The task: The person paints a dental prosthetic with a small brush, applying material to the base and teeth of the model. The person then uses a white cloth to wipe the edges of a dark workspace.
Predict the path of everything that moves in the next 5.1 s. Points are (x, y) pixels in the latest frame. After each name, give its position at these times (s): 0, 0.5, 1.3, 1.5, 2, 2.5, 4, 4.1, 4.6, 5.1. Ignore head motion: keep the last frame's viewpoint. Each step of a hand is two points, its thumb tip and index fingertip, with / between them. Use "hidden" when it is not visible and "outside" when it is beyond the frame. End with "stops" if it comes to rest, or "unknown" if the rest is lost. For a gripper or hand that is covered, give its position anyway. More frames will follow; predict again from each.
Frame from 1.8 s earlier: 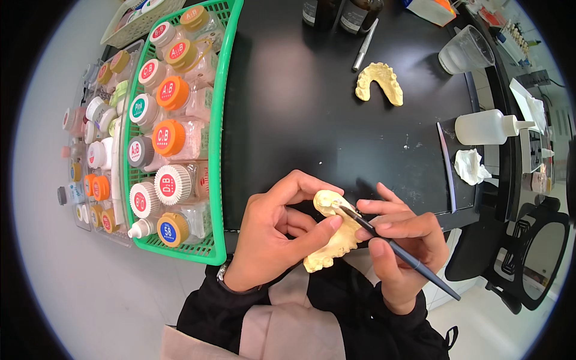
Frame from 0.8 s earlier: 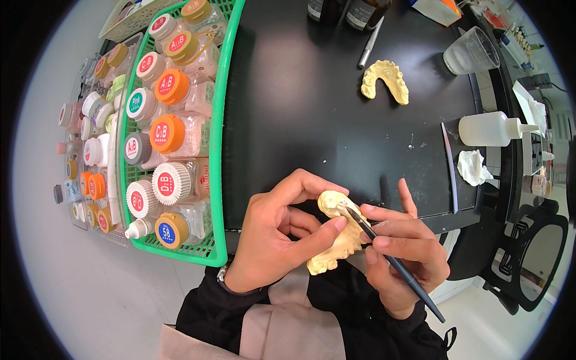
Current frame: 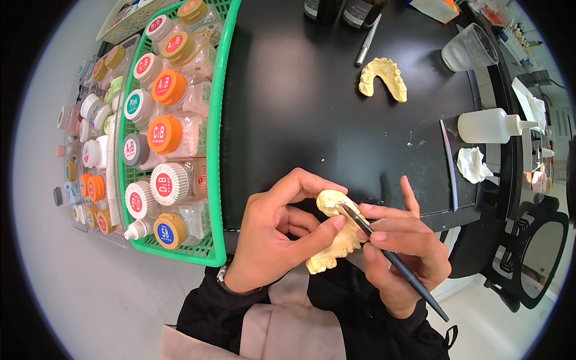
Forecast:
small brush with dark blue handle: (392, 257) (394, 258) (395, 259) (395, 260) (396, 261) (395, 261) (406, 262) (404, 262) (406, 263) (411, 264)
right hand: (363, 244)/(377, 240) (364, 243)/(378, 240) (368, 243)/(380, 242) (367, 244)/(380, 241) (363, 245)/(378, 242) (366, 246)/(378, 243) (368, 247)/(386, 242) (369, 245)/(385, 243) (379, 242)/(395, 241) (386, 241)/(399, 240)

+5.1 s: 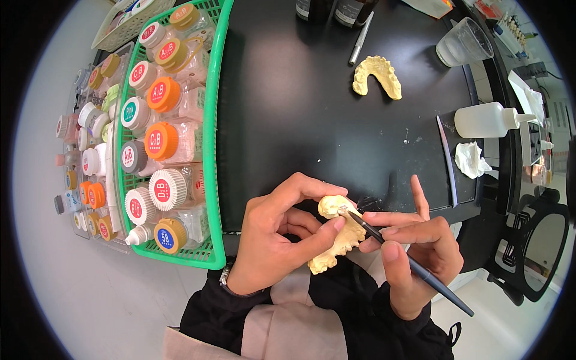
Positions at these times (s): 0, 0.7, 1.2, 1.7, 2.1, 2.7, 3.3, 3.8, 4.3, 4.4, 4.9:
small brush with dark blue handle: (409, 262) (451, 220) (429, 234) (396, 260) (394, 262) (396, 264) (397, 263) stops
right hand: (383, 240)/(397, 239) (432, 202)/(445, 192) (399, 224)/(411, 216) (360, 249)/(381, 237) (357, 250)/(376, 240) (358, 253)/(374, 248) (359, 254)/(376, 250) (361, 251)/(376, 248) (363, 254)/(377, 250) (374, 248)/(386, 248) (374, 247)/(385, 246)

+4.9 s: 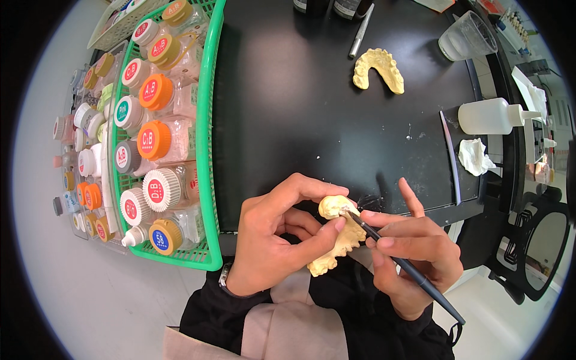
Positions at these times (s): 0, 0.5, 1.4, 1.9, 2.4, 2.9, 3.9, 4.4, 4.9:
yellow plaster dental model: (347, 237) (347, 237) (349, 236) (348, 235) (348, 233) (345, 233) (338, 225) (341, 226) (346, 227)
small brush with dark blue handle: (403, 265) (403, 264) (408, 261) (411, 261) (473, 186) (477, 167) (441, 239) (445, 222) (451, 218)
right hand: (375, 248)/(387, 247) (375, 248)/(388, 247) (379, 246)/(392, 243) (378, 245)/(392, 242) (455, 164)/(456, 155) (447, 143)/(442, 148) (387, 219)/(395, 212) (393, 210)/(398, 205) (421, 211)/(430, 202)

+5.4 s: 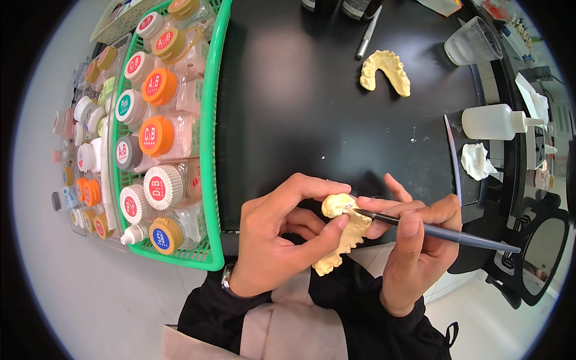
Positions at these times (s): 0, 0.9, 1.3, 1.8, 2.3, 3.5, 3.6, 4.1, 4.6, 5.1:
small brush with dark blue handle: (434, 231) (434, 228) (435, 228) (435, 227) (435, 229) (437, 227) (435, 226) (436, 227) (446, 230) (427, 254)
right hand: (401, 216)/(416, 217) (402, 212)/(416, 213) (405, 211)/(417, 213) (406, 213)/(415, 213) (402, 214)/(415, 213) (405, 211)/(418, 213) (400, 211)/(414, 213) (403, 212)/(417, 214) (424, 219)/(430, 206) (366, 229)/(391, 224)

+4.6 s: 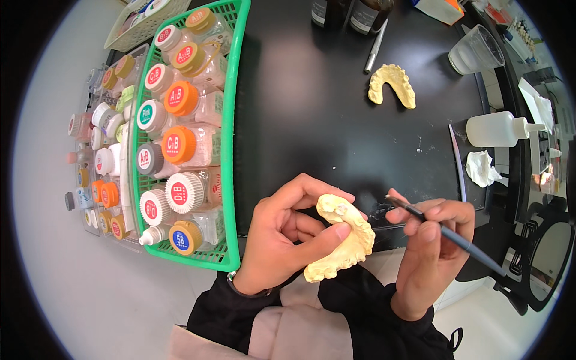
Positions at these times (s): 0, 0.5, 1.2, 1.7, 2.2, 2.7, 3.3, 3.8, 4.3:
small brush with dark blue handle: (447, 234) (429, 257) (430, 251) (432, 250) (432, 249) (439, 244) (435, 245) stops
right hand: (426, 224)/(432, 212) (372, 234)/(395, 230) (384, 229)/(401, 228) (380, 231)/(400, 228) (381, 232)/(398, 229) (392, 226)/(406, 226) (387, 228)/(400, 226) (383, 232)/(399, 228) (387, 232)/(404, 231)

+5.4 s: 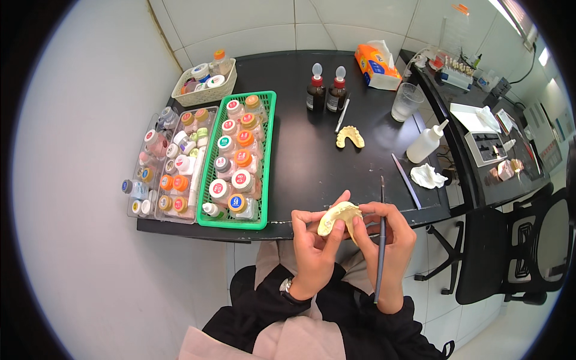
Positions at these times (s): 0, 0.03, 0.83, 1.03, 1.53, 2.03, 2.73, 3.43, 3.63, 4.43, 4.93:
yellow plaster dental model: (340, 212) (340, 213) (344, 256) (346, 254) (343, 237) (342, 201) (310, 176) stops
small brush with dark blue handle: (382, 239) (382, 241) (384, 245) (383, 242) (382, 241) (369, 219) (326, 185) (479, 85) (447, 82) (458, 155) (457, 202)
left hand: (342, 222)/(324, 216) (344, 225)/(324, 218) (364, 282)/(335, 256) (364, 277)/(340, 257) (358, 263)/(336, 241) (344, 247)/(331, 204) (303, 284)/(308, 269) (308, 261)/(311, 247) stops
right hand: (357, 220)/(364, 208) (358, 221)/(364, 209) (354, 242)/(349, 229) (353, 239)/(347, 226) (357, 226)/(355, 213) (357, 198)/(359, 186) (320, 174)/(320, 166) (467, 74)/(462, 89) (442, 71)/(442, 80) (469, 98)/(464, 104) (462, 196)/(454, 200)

